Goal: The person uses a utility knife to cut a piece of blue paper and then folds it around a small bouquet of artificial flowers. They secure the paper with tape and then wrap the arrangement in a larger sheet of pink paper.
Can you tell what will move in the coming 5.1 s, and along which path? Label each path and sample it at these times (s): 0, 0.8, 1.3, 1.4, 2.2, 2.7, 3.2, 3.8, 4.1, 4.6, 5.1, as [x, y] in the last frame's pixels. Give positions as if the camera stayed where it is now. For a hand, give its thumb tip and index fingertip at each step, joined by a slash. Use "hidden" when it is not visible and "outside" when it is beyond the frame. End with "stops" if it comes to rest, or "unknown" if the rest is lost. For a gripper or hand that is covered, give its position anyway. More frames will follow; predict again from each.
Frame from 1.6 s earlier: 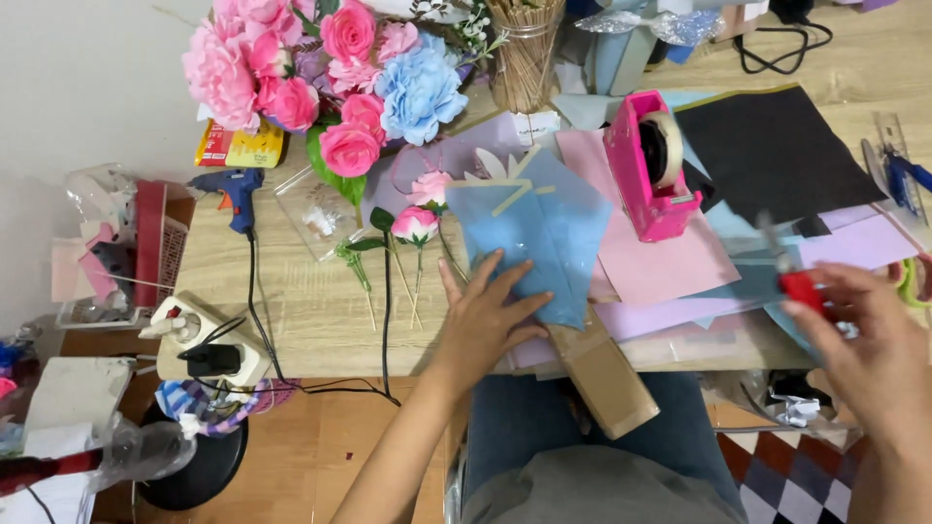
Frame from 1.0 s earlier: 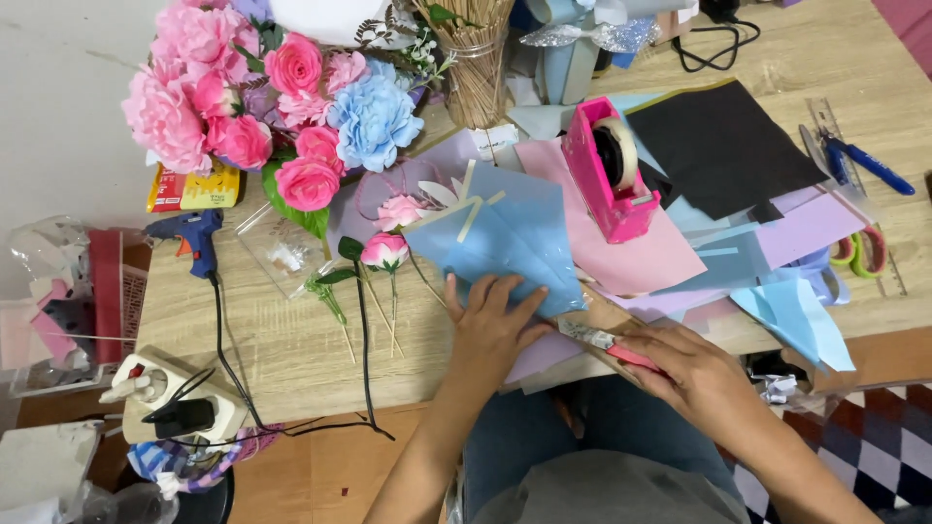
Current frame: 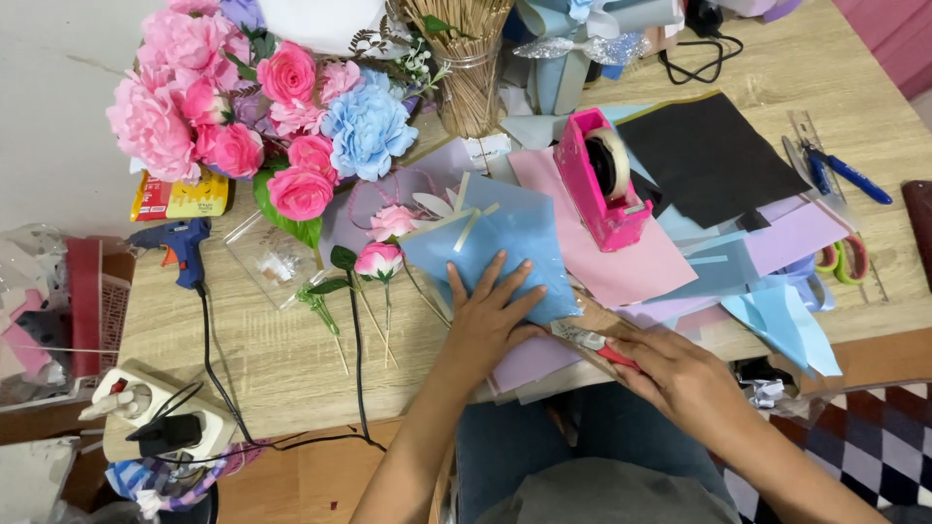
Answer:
red utility knife: [617, 355] [653, 330] [643, 346] [640, 348] [624, 318] [618, 317] [642, 313] [756, 264] [747, 257] [778, 276] [778, 276]
folded blue wrapping paper with gold trim: [495, 245] [497, 247] [496, 246] [497, 246] [498, 247] [497, 246] [495, 246] [491, 243] [488, 245] [478, 245] [473, 241]
small flower bouquet on a cardboard strip: [593, 316] [593, 316] [593, 316] [593, 316] [593, 316] [593, 316] [593, 316] [593, 316] [593, 316] [608, 337] [604, 336]
left hand: [546, 329]/[545, 292] [540, 326]/[543, 290] [546, 325]/[546, 287] [546, 325]/[546, 286] [545, 327]/[544, 289] [546, 326]/[545, 289] [546, 327]/[545, 291] [569, 333]/[561, 292] [579, 304]/[577, 292] [543, 304]/[568, 302] [561, 319]/[572, 300]
right hand: [621, 377]/[610, 343] [666, 348]/[640, 321] [647, 366]/[624, 331] [649, 367]/[627, 329] [646, 330]/[603, 314] [646, 321]/[611, 311] [666, 316]/[619, 308] [752, 280]/[740, 250] [743, 275]/[749, 240] [595, 375]/[597, 319] [600, 373]/[600, 324]

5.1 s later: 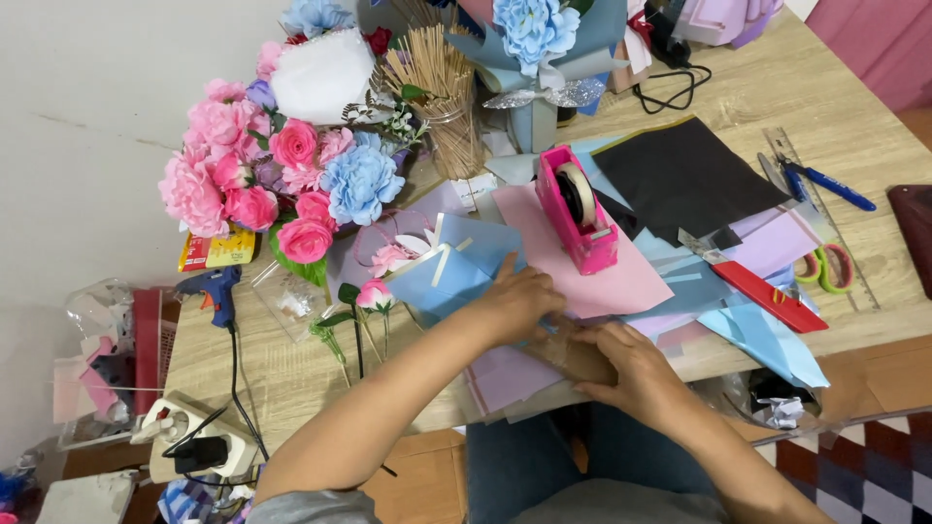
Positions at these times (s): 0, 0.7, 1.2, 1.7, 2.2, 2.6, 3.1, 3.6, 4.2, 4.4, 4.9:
red utility knife: [757, 288] [757, 288] [757, 288] [757, 288] [757, 288] [757, 288] [757, 288] [757, 288] [750, 283] [765, 289] [595, 397]
folded blue wrapping paper with gold trim: [463, 271] [466, 273] [469, 279] [469, 279] [469, 279] [468, 269] [462, 271] [456, 286] [464, 291] [465, 293] [471, 303]
small flower bouquet on a cardboard strip: [568, 351] [563, 351] [559, 349] [555, 346] [558, 346] [562, 351] [566, 351] [578, 356] [578, 358] [563, 385] [529, 420]
left hand: [544, 339]/[554, 321] [537, 329]/[544, 327] [338, 319]/[338, 316] [289, 295]/[290, 295] [273, 292]/[267, 291] [523, 346]/[526, 303] [528, 343]/[534, 309] [557, 350]/[548, 303] [537, 338]/[543, 343] [528, 357]/[529, 356] [508, 385]/[511, 378]
right hand: [580, 389]/[575, 341] [578, 387]/[566, 332] [581, 385]/[567, 321] [576, 382]/[563, 318] [576, 386]/[561, 321] [576, 390]/[566, 322] [577, 393]/[569, 322] [675, 321]/[672, 293] [752, 304]/[776, 278] [765, 319]/[795, 277] [623, 418]/[592, 387]

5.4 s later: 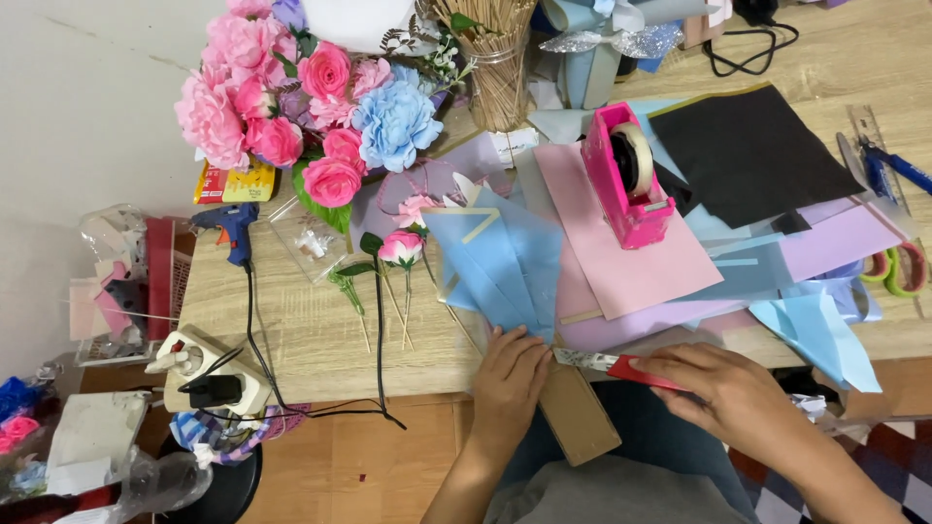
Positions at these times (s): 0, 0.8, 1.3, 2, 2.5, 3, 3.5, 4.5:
red utility knife: [633, 373] [612, 359] [601, 351] [616, 341] [667, 327] [784, 258] [803, 267] [803, 267]
folded blue wrapping paper with gold trim: [501, 263] [499, 262] [496, 262] [492, 263] [489, 260] [477, 264] [430, 287] [421, 272]
small flower bouquet on a cardboard strip: [566, 393] [566, 393] [566, 393] [566, 393] [566, 393] [566, 393] [504, 320] [571, 269]
left hand: [547, 355]/[544, 349] [551, 353]/[546, 352] [549, 352]/[545, 348] [535, 351]/[534, 350] [535, 337]/[517, 329] [522, 341]/[479, 319] [485, 341]/[475, 318] [445, 351]/[429, 316]
right hand: [660, 399]/[634, 363] [633, 384]/[614, 346] [621, 377]/[604, 340] [632, 369]/[622, 330] [674, 354]/[671, 311] [777, 283]/[802, 241] [514, 405]/[523, 316] [598, 340]/[595, 283]

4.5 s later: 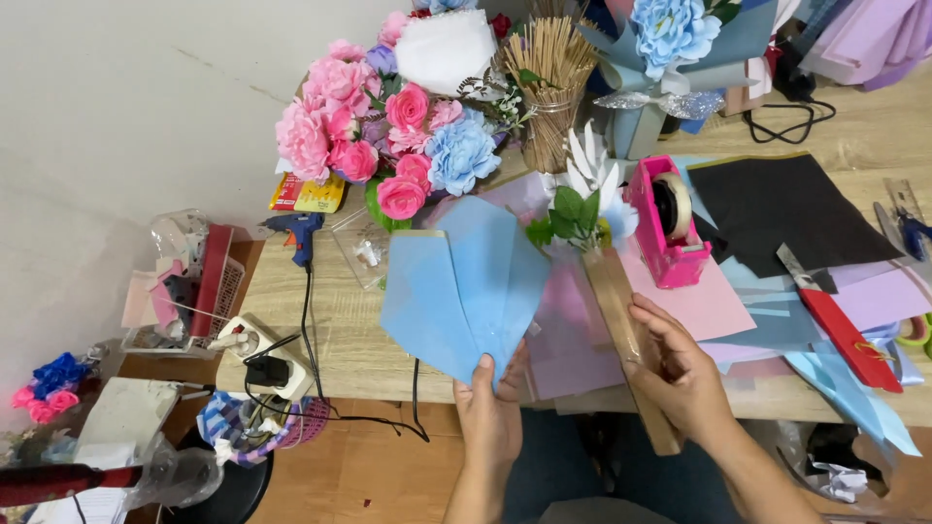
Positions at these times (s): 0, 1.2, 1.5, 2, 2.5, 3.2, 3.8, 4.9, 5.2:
folded blue wrapping paper with gold trim: [466, 288] [589, 307] [608, 323] [624, 330] [635, 330] [624, 321] [622, 323] [642, 310] [762, 325]
small flower bouquet on a cardboard strip: [612, 291] [593, 254] stops
left hand: [484, 358]/[471, 327] [609, 370]/[628, 361] [616, 374]/[621, 393] [647, 398]/[646, 398] [507, 344]/[507, 340] [383, 253]/[368, 255] [666, 421]/[651, 363] [670, 373]/[623, 319] [710, 374]/[682, 297]
right hand: [630, 366]/[631, 311] [643, 354]/[636, 334] [736, 387]/[757, 344] [691, 375]/[701, 328] [707, 372]/[716, 330] [693, 364]/[703, 329] [683, 383]/[688, 344] [717, 399]/[722, 379] [710, 396]/[717, 360]

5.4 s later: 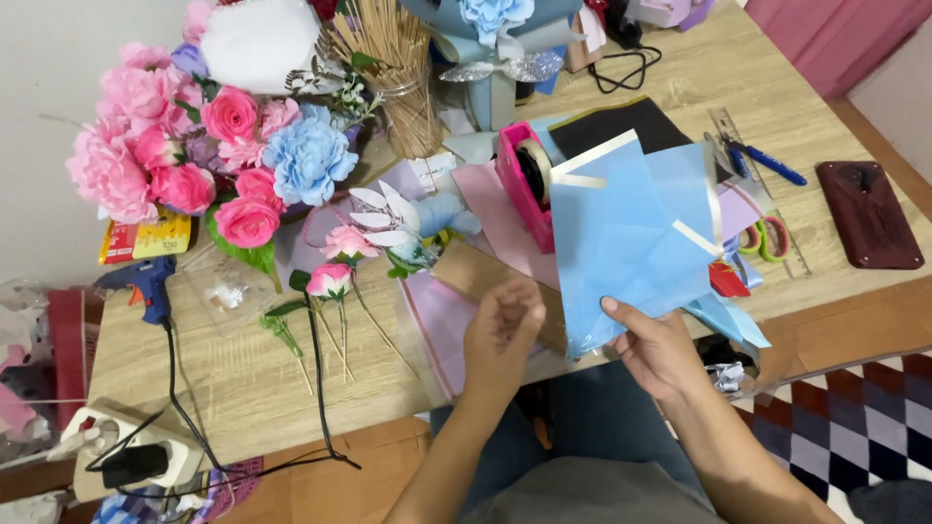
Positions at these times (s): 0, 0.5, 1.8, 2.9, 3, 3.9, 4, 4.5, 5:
folded blue wrapping paper with gold trim: [629, 236] [629, 251] [603, 280] [595, 281] [591, 281] [583, 278] [586, 278] [592, 277] [603, 286]
left hand: [540, 306]/[525, 287] [539, 319]/[538, 309] [511, 330]/[516, 337] [482, 373]/[490, 380] [466, 378]/[472, 384] [212, 292]/[210, 291] [211, 290]/[205, 287] [520, 351]/[486, 330] [542, 333]/[491, 289]
right hand: [605, 307]/[615, 311] [608, 302]/[612, 308] [534, 319]/[514, 304] [536, 324]/[514, 304] [535, 324]/[513, 303] [526, 314]/[505, 300] [527, 314]/[506, 301] [534, 347]/[518, 312] [544, 327]/[521, 302]

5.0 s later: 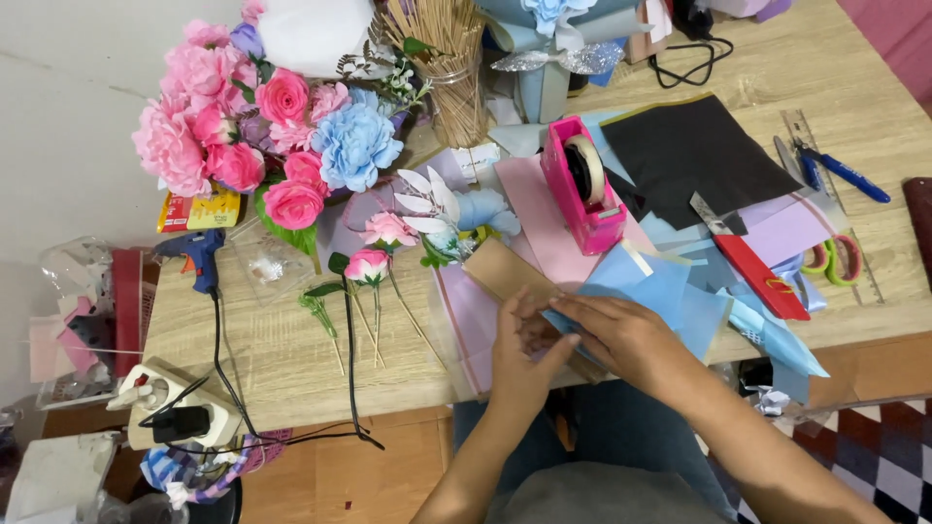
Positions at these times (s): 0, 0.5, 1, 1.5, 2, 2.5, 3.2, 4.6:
folded blue wrapping paper with gold trim: [647, 295] [638, 296] [636, 309] [637, 321] [600, 321] [628, 298] [627, 302] [603, 304]
left hand: [576, 338]/[527, 288] [559, 331]/[514, 269] [543, 329]/[516, 264] [539, 327]/[521, 265] [536, 307]/[515, 261] [537, 322]/[540, 315] [530, 315]/[525, 314] [245, 273]/[253, 276]
right hand: [578, 332]/[557, 305] [572, 309]/[559, 307] [563, 296]/[559, 300] [558, 290]/[557, 297] [580, 267]/[579, 266] [549, 318]/[545, 311] [547, 325]/[549, 334] [544, 326]/[547, 332]

